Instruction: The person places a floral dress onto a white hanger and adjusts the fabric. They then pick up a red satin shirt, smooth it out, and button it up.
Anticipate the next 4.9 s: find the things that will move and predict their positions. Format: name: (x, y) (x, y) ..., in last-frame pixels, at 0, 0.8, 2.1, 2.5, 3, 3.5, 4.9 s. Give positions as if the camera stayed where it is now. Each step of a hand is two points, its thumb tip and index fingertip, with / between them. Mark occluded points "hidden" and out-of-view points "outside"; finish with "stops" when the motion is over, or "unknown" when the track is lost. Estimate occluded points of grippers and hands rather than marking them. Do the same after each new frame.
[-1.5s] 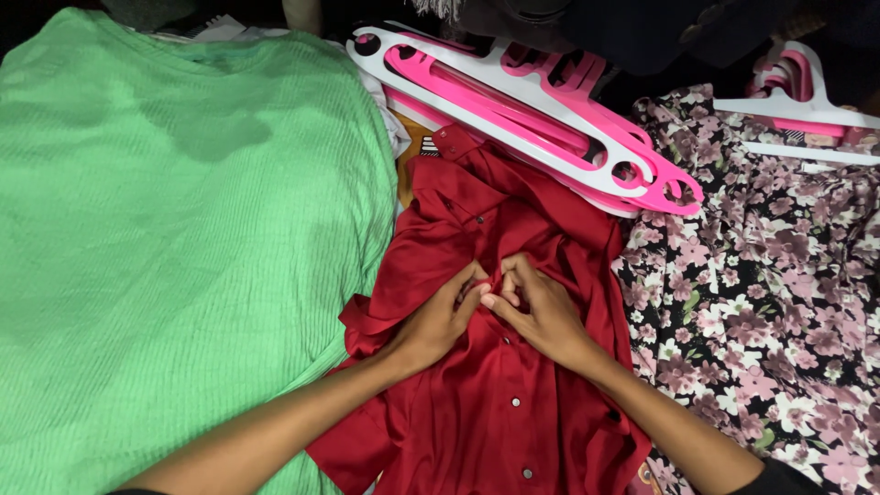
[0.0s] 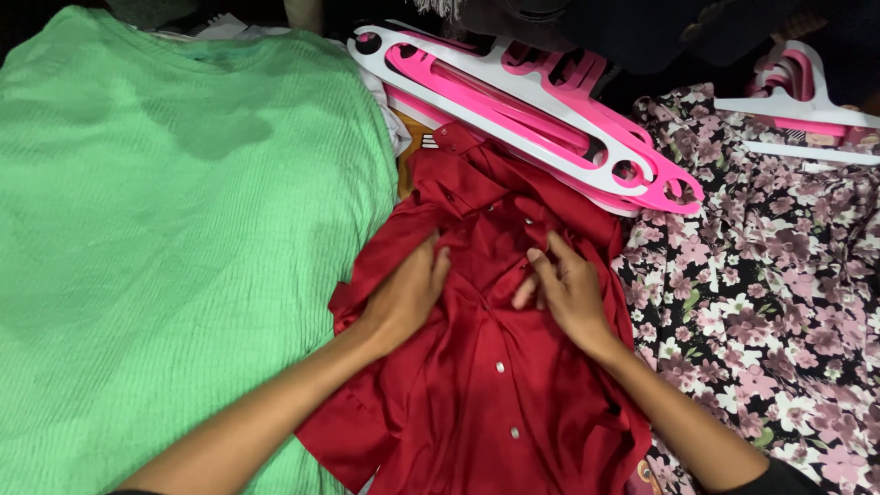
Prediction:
left hand: (453, 246)/(446, 238) (473, 298)/(467, 247) (487, 303)/(486, 295) (489, 302)/(487, 296) (488, 302)/(484, 300) (484, 302)/(483, 300) (471, 299)/(451, 207)
right hand: (531, 250)/(529, 266) (501, 301)/(498, 260) (501, 292)/(503, 289) (499, 289)/(505, 291) (498, 293)/(503, 289) (495, 297)/(500, 294) (555, 335)/(573, 357)

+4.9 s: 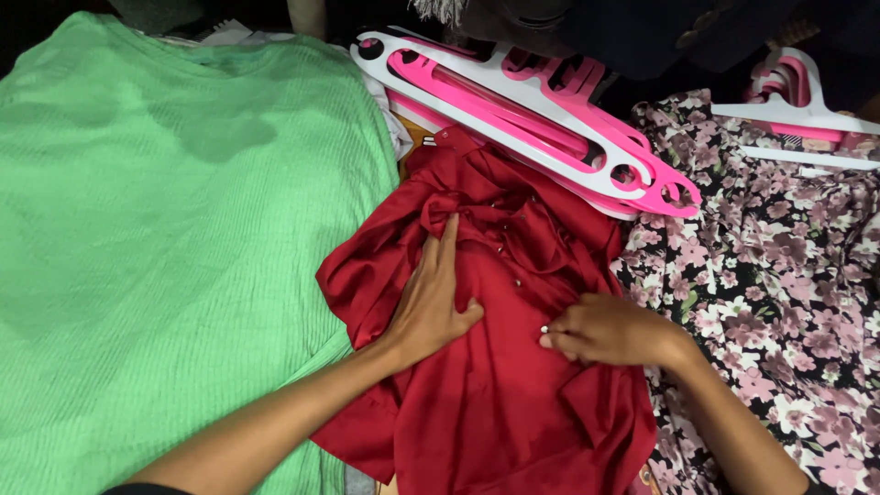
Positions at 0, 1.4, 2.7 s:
left hand: (472, 302)/(453, 211) (497, 312)/(492, 310) (492, 312)/(489, 311)
right hand: (555, 338)/(573, 360) (513, 304)/(512, 306) (503, 304)/(505, 307)

